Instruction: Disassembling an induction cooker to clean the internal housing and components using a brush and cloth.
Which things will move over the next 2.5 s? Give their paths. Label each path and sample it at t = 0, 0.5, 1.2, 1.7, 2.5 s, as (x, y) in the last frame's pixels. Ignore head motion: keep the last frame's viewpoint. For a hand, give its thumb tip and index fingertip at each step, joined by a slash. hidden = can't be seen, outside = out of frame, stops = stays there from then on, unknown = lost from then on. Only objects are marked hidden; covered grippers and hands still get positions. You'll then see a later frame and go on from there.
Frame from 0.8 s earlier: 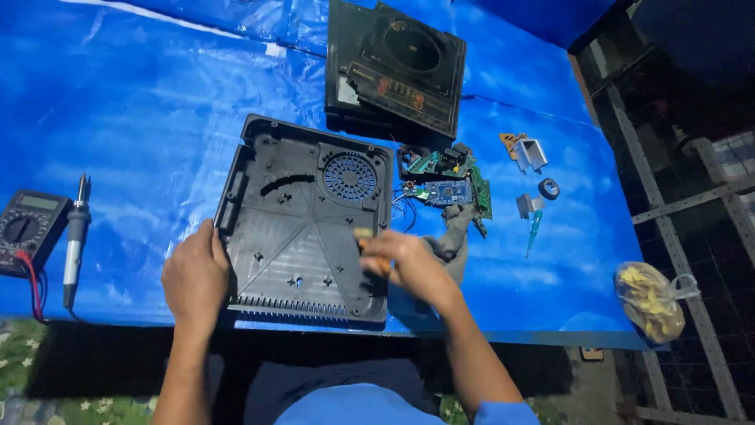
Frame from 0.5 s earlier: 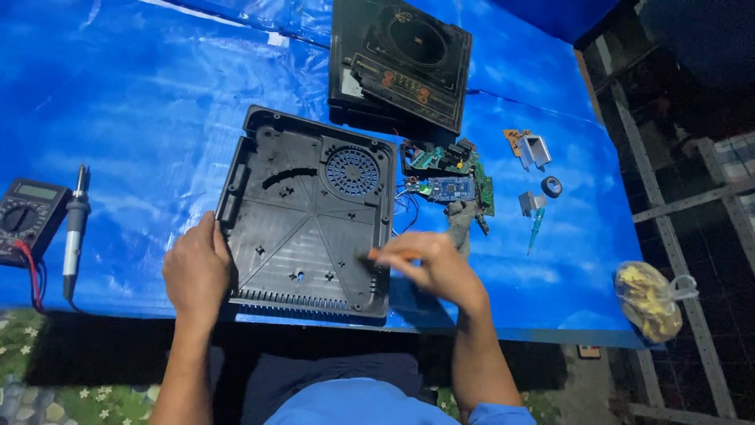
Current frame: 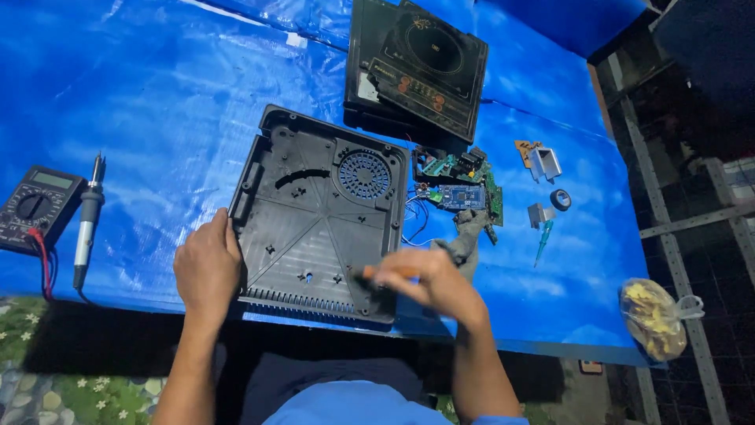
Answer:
small orange-handled brush: (380, 273) (366, 286) (367, 218) (352, 223) (311, 286)
right hand: (379, 278)/(377, 275) (369, 292)/(369, 291) (356, 221)/(352, 215) (344, 223)/(344, 219) (300, 299)/(298, 294)

